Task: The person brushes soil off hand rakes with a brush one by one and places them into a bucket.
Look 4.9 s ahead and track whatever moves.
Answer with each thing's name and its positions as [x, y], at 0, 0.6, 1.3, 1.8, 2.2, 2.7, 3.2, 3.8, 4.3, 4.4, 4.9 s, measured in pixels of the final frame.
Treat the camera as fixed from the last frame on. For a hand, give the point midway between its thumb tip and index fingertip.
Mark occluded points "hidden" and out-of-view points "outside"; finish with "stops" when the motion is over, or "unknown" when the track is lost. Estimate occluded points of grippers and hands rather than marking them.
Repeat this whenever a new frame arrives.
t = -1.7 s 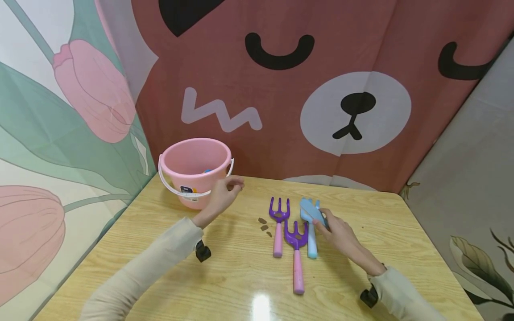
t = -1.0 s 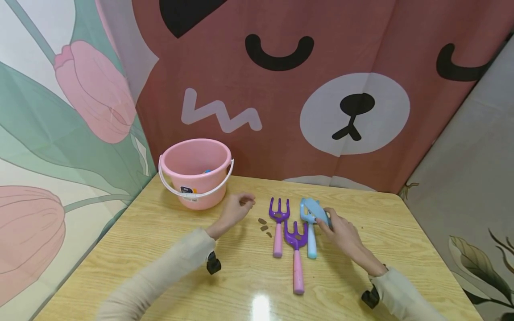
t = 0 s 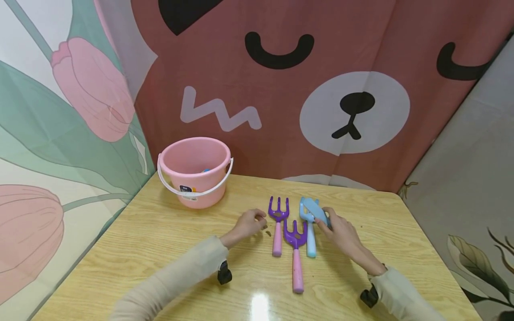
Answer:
light blue brush: [319, 213] [319, 213] [319, 214] [317, 215] [316, 215] [315, 215] [314, 215] [314, 216] [312, 216] stops
purple hand rake with pink handle: [278, 226] [278, 226] [278, 226] [278, 226] [278, 225] [278, 225] [276, 224] [272, 224] [269, 224] stops
left hand: [268, 220] [273, 227] [277, 232] [280, 234] [281, 240] [280, 239] [280, 236] [276, 229] stops
right hand: [321, 215] [321, 216] [321, 215] [319, 216] [318, 216] [317, 216] [316, 216] [316, 217] [315, 218] stops

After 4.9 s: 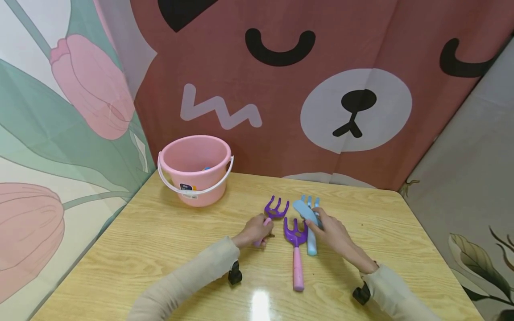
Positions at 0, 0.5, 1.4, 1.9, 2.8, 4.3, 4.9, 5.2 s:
light blue brush: [309, 214] [306, 214] [299, 213] [294, 212] [284, 213] [283, 215] [280, 217] [288, 212]
right hand: [311, 216] [309, 215] [302, 214] [296, 214] [288, 217] [288, 220] [286, 221] [293, 219]

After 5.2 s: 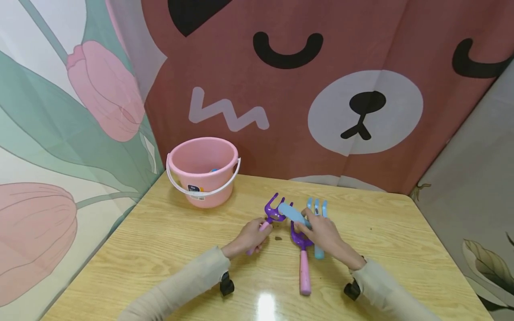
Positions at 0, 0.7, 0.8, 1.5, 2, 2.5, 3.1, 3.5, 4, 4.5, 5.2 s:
left hand: [274, 230] [271, 225] [270, 223] [268, 220] [269, 220] [267, 220] [268, 221] [270, 223] stops

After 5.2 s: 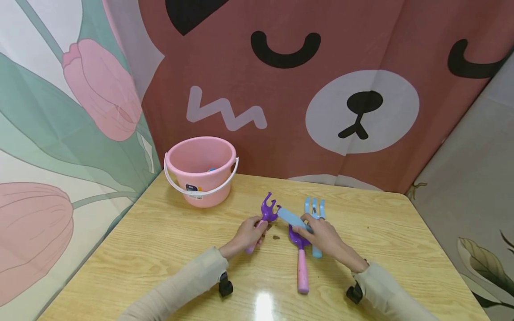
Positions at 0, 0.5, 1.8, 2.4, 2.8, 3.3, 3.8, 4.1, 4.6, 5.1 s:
light blue brush: [295, 220] [293, 213] [286, 212] [300, 205] [288, 210] [294, 211] [301, 208] [300, 208] [303, 212] [302, 216]
purple hand rake with pink handle: [263, 223] [265, 226] [266, 229] [266, 230] [268, 230] [269, 232] [265, 229] [262, 226] [253, 212] [250, 203]
left hand: [270, 225] [272, 225] [274, 232] [275, 233] [277, 233] [278, 236] [274, 233] [269, 228] [261, 216] [258, 205]
right hand: [299, 226] [295, 215] [290, 213] [302, 206] [292, 211] [298, 213] [305, 210] [305, 210] [307, 214] [306, 217]

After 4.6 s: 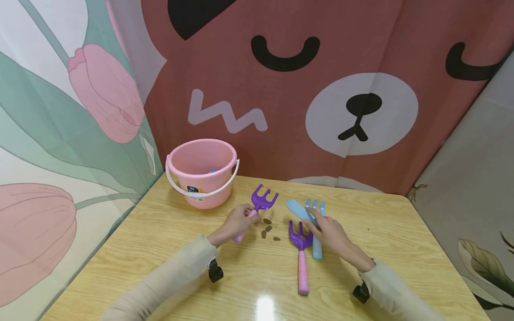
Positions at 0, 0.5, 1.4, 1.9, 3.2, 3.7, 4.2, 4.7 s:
purple hand rake with pink handle: [253, 213] [251, 204] [246, 183] [238, 171] [202, 157] [205, 165] [206, 168] [206, 171]
left hand: [262, 217] [258, 206] [252, 187] [244, 172] [206, 156] [207, 161] [204, 164] [205, 168]

